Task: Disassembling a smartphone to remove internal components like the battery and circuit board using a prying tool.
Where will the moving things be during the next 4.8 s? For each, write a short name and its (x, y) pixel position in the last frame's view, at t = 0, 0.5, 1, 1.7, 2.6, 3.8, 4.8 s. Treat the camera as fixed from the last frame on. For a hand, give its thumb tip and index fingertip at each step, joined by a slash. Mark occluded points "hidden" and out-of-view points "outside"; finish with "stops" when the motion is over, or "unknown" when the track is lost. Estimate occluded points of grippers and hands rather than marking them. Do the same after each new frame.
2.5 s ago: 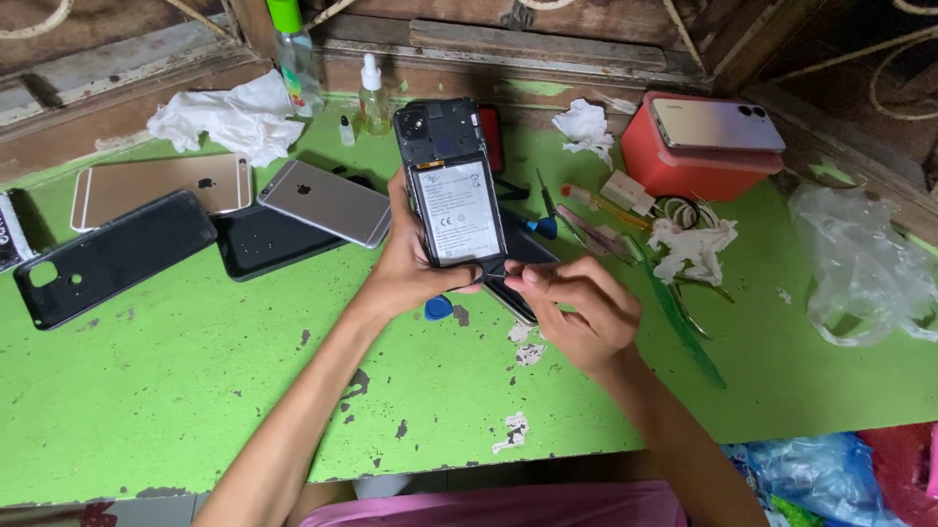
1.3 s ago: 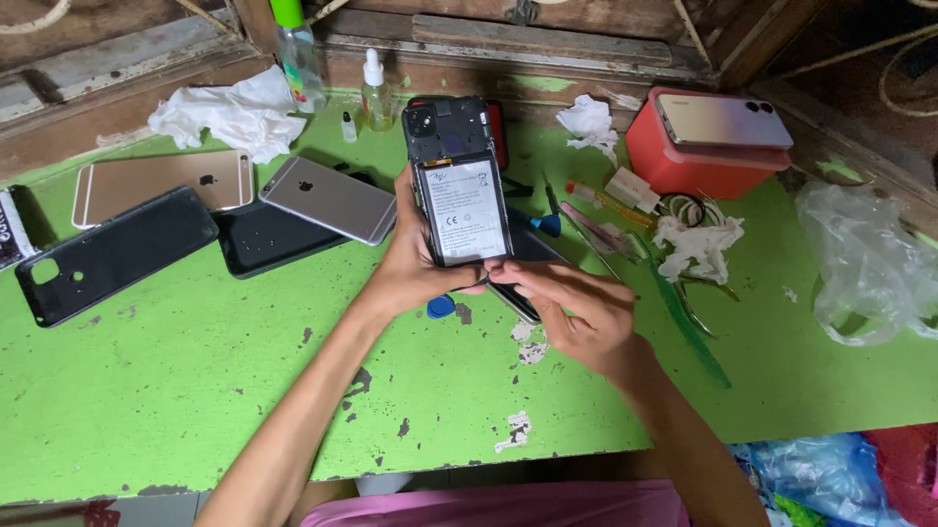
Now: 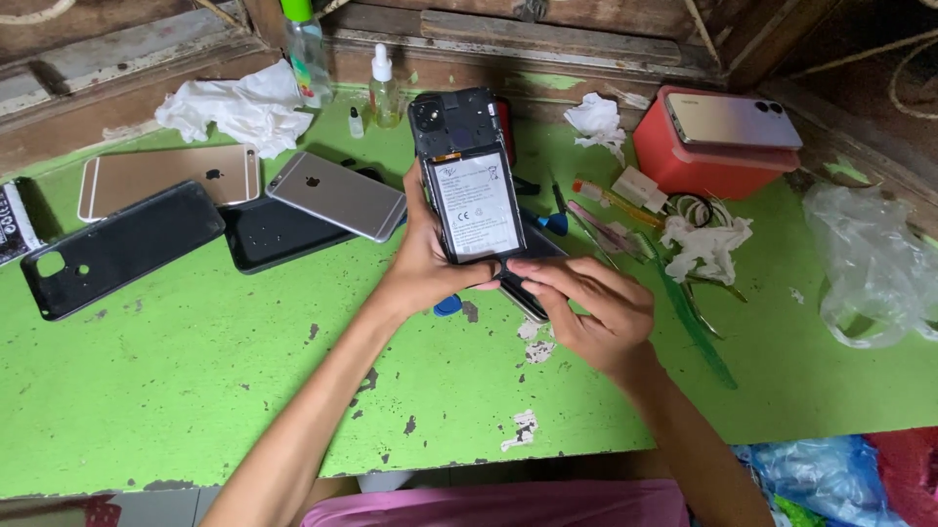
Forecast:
black precision screwdriver: (516, 274) (541, 278) (526, 273) (519, 270) (536, 275) (531, 274) (526, 271)

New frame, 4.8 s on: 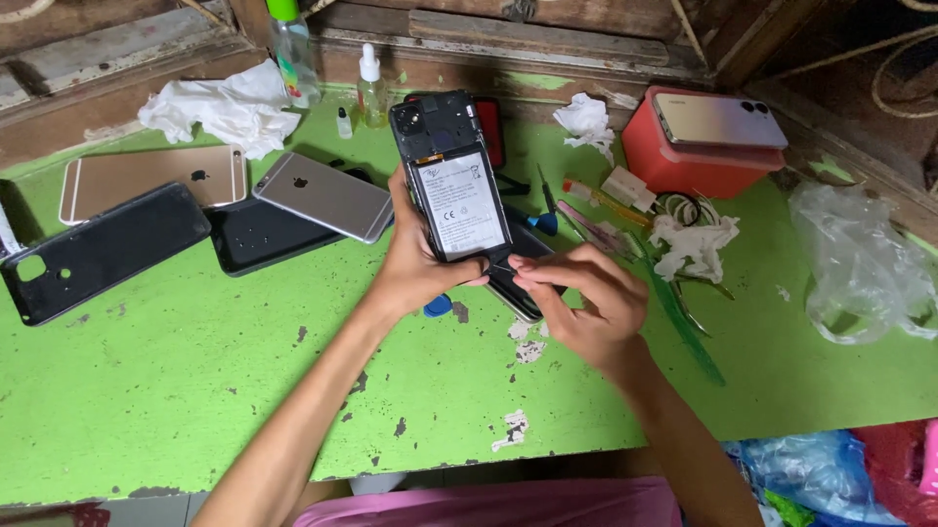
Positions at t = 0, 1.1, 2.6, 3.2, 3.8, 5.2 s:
opened black smartphone with exposed battery: (451, 186) (475, 199) (508, 257) (513, 260) (514, 256) (504, 247)
black precision screwdriver: (516, 271) (517, 294) (604, 222) (617, 224) (600, 208) (525, 280)
left hand: (483, 270)/(423, 158) (487, 275)/(441, 162) (513, 254)/(515, 250) (516, 256)/(519, 254) (514, 254)/(512, 262) (502, 238)/(498, 265)
right hand: (522, 274)/(523, 274) (498, 293)/(512, 276) (571, 216)/(562, 214) (578, 216)/(572, 230) (621, 208)/(579, 199) (528, 305)/(532, 296)

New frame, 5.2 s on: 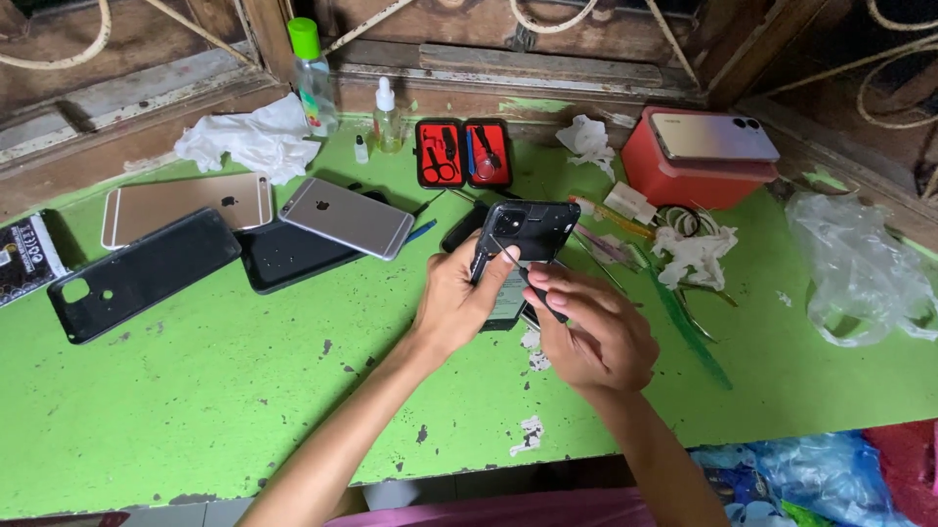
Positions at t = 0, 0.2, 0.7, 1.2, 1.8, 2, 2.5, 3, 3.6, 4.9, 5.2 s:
black precision screwdriver: (538, 290) (537, 290) (526, 286) (530, 290) (527, 294) (531, 292) (519, 287) (525, 286) (538, 290) stops
right hand: (541, 313)/(545, 304) (538, 310)/(544, 306) (532, 304)/(533, 317) (530, 286)/(525, 302) (530, 309)/(524, 305) (533, 322)/(531, 281) (540, 320)/(529, 315) (552, 319)/(536, 314) (559, 326)/(550, 316) (542, 316)/(548, 326) (536, 311)/(545, 321)

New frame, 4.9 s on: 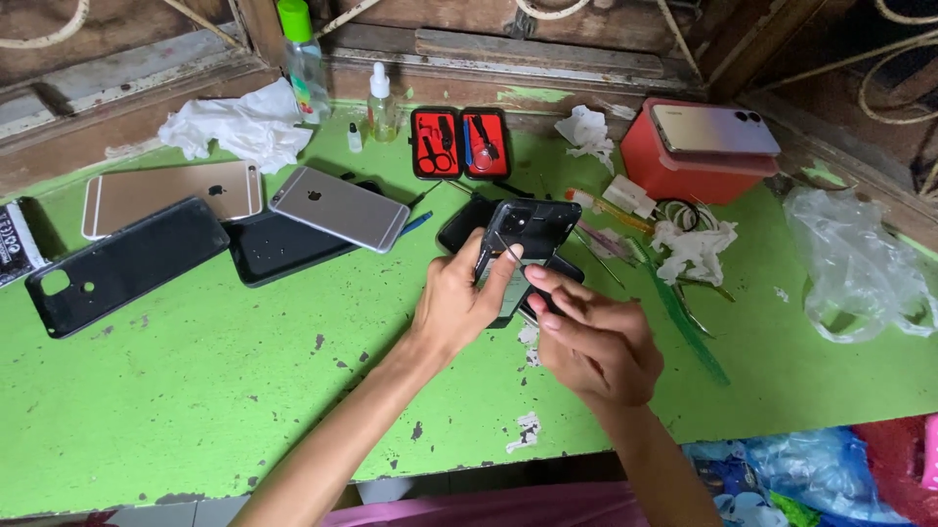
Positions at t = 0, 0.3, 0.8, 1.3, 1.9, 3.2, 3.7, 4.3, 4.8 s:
black precision screwdriver: (538, 287) (537, 286) (534, 281) (545, 282) (513, 292) (523, 267) (524, 265) (538, 270) (519, 268)
left hand: (512, 256)/(507, 265) (513, 255)/(508, 263) (516, 254)/(510, 263) (508, 252)/(507, 260) (512, 254)/(506, 268) (493, 238)/(496, 276) stops
right hand: (540, 312)/(547, 323) (534, 307)/(544, 317) (511, 301)/(536, 298) (543, 294)/(562, 295) (523, 334)/(529, 315) (524, 291)/(541, 272) (523, 267)/(525, 268) (529, 261)/(548, 255) (501, 280)/(525, 280)

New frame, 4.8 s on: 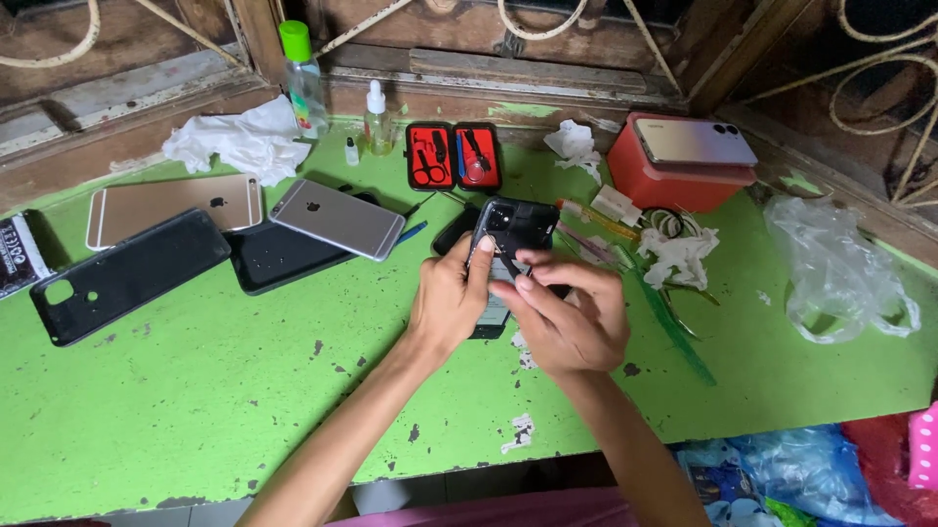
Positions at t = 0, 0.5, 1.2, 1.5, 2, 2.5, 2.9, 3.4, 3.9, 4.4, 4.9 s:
opened black smartphone with exposed battery: (504, 263) (502, 263) (502, 263) (504, 262) (498, 262) (496, 262) (492, 263) (471, 259) (429, 245) (422, 249) (439, 262)
metal nippers: (674, 302) (674, 302) (674, 302) (674, 302) (674, 302) (674, 302) (674, 302) (674, 302) (674, 302) (712, 284) (710, 290)
left hand: (487, 246)/(492, 281) (485, 245)/(490, 279) (486, 243)/(488, 276) (487, 244)/(491, 277) (483, 242)/(489, 273) (481, 240)/(485, 274) (482, 238)/(484, 273) (463, 234)/(467, 271) (412, 217)/(429, 250) (403, 220)/(417, 258) (432, 229)/(441, 263)
right hand: (496, 282)/(518, 281) (520, 266)/(524, 261) (520, 260)/(529, 260) (501, 268)/(516, 271) (515, 266)/(516, 262) (508, 260)/(509, 247) (510, 251)/(513, 239) (571, 231)/(579, 215) (597, 249)/(588, 238) (725, 283)/(715, 278) (711, 301)/(701, 280)

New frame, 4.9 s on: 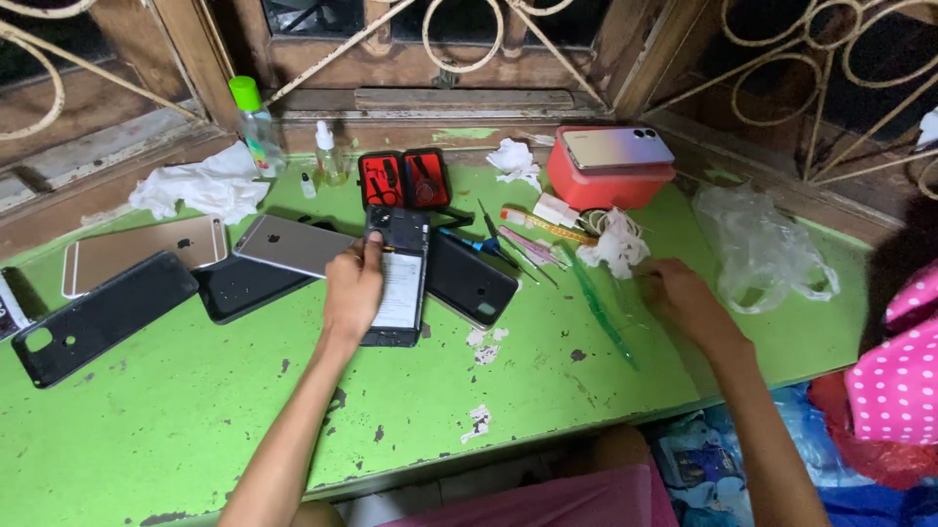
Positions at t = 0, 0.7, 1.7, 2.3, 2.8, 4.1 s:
opened black smartphone with exposed battery: (393, 275) (420, 279) (419, 263) stops
metal nippers: (642, 275) (628, 277) (430, 255) stops
left hand: (382, 246)/(396, 277) (415, 253)/(421, 289) (413, 251)/(418, 278) stops
right hand: (647, 286)/(639, 268) (596, 298)/(645, 271) (446, 295)/(452, 223) (436, 296)/(443, 221) (439, 295)/(445, 215) (440, 293)/(443, 227)

